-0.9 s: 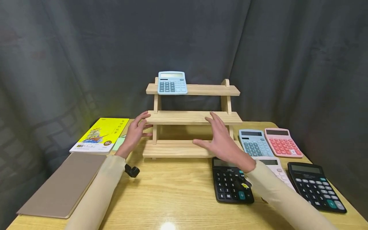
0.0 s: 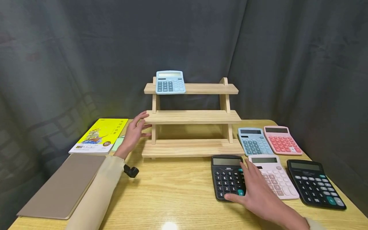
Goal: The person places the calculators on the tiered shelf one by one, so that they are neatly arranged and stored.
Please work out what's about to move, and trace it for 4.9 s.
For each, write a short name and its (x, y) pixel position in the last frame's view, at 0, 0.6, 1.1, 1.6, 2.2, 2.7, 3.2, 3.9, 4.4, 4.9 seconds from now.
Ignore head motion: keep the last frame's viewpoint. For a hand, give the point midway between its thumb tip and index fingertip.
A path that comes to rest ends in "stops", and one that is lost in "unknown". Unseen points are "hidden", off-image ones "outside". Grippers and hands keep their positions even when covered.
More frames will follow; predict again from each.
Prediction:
black calculator: (230, 178) (228, 179) (224, 179) (223, 180) (223, 181) (224, 167) (226, 127) (216, 90) (213, 83) (214, 82)
right hand: (235, 180) (230, 185) (224, 187) (226, 187) (227, 187) (229, 174) (232, 130) (220, 89) (216, 83) (218, 83)

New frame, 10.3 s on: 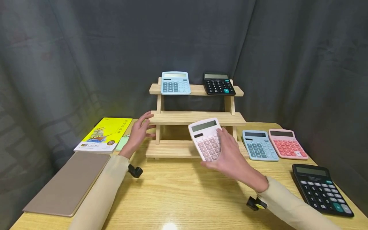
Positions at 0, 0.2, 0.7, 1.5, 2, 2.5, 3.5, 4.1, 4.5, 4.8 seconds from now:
pale pink calculator: (209, 140) (199, 131) (186, 114) (175, 112) stops
right hand: (212, 147) (202, 137) (184, 120) (172, 115) (173, 116) (183, 121) (259, 157) (299, 167) (320, 180) (328, 189)

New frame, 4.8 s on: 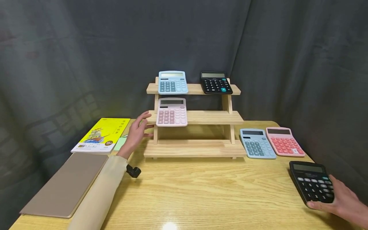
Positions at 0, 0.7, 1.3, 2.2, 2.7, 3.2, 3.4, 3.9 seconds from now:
black calculator with gray keys: (317, 185) (306, 179) (295, 173) (256, 150) (232, 127) (217, 115) (216, 113) (216, 112)
right hand: (324, 186) (311, 181) (301, 174) (263, 155) (237, 130) (221, 116) (219, 114) (218, 113)

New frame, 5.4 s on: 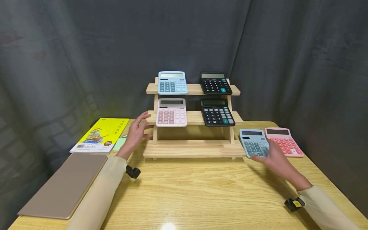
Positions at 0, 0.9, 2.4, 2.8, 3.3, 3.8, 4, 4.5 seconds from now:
light blue calculator: (256, 143) (255, 143) (259, 143) (250, 147) (216, 150) (187, 145) (181, 143) (174, 142)
right hand: (261, 146) (258, 146) (264, 146) (257, 150) (224, 153) (194, 148) (187, 147) (177, 145)

